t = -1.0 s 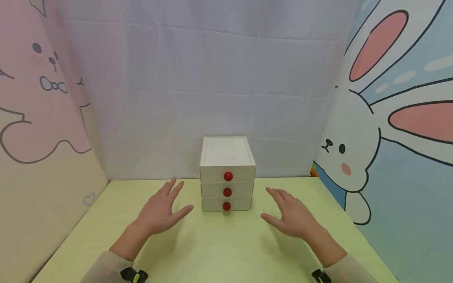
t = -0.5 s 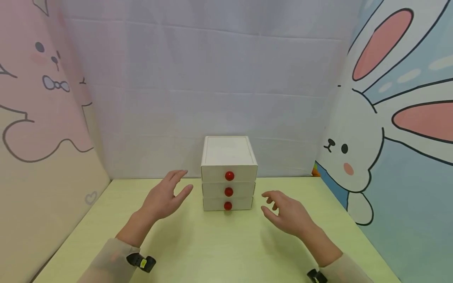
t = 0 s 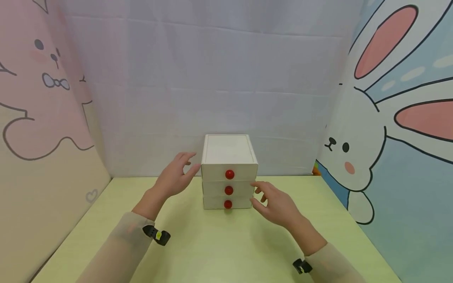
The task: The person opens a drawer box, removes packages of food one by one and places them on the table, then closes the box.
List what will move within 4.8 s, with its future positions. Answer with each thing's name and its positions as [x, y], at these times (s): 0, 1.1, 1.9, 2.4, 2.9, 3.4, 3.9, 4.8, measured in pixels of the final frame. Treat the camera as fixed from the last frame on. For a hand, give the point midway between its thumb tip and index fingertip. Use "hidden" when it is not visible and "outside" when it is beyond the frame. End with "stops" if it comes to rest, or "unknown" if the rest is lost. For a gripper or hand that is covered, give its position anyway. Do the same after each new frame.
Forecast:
left hand: [197, 159] [214, 147] stops
right hand: [250, 193] [225, 176] stops

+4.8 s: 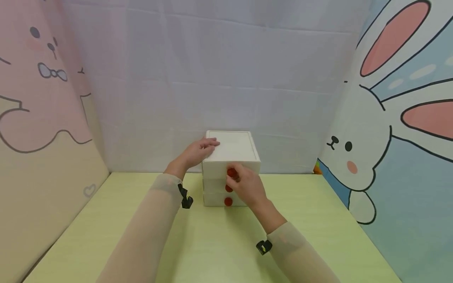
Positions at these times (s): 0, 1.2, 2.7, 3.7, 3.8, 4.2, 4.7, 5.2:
white drawer with red knob: [231, 171] [232, 179] [233, 187] [234, 193] [234, 194] [235, 197] [235, 200] [235, 203]
right hand: [226, 173] [225, 182] [227, 193] [228, 200] [228, 200] [228, 204] [229, 207] [229, 211]

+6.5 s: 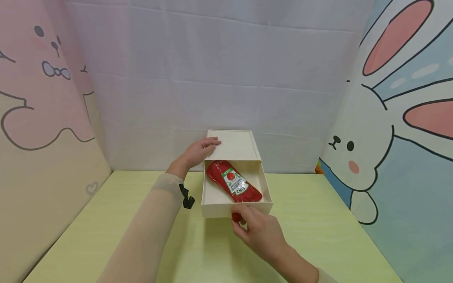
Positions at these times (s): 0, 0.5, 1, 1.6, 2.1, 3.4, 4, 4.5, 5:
red Heinz ketchup pouch: [234, 181] [234, 181] [234, 181] [234, 181] [232, 181] [235, 178] [244, 176] [273, 154] [295, 155]
right hand: [232, 219] [232, 221] [232, 221] [235, 178] [227, 183] [227, 179] [239, 178] [269, 152] [292, 149]

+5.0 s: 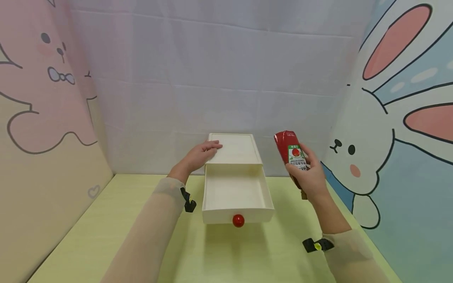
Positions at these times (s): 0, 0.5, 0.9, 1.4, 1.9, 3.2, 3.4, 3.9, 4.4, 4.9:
red Heinz ketchup pouch: [295, 158] [301, 172] [306, 183] [307, 190] [303, 189] [294, 183] stops
right hand: [293, 152] [300, 167] [305, 181] [306, 191] [300, 188] [288, 183] [283, 180] [277, 178] [261, 201] [241, 224]

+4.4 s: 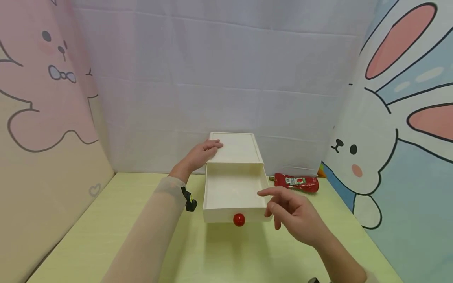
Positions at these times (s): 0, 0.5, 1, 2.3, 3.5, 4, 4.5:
white drawer with red knob: [239, 215] [239, 215] [240, 216] [238, 212] [237, 199] [236, 193] [236, 188]
right hand: [263, 200] [242, 224] [235, 228] [229, 218] [229, 204] [228, 198] [230, 193]

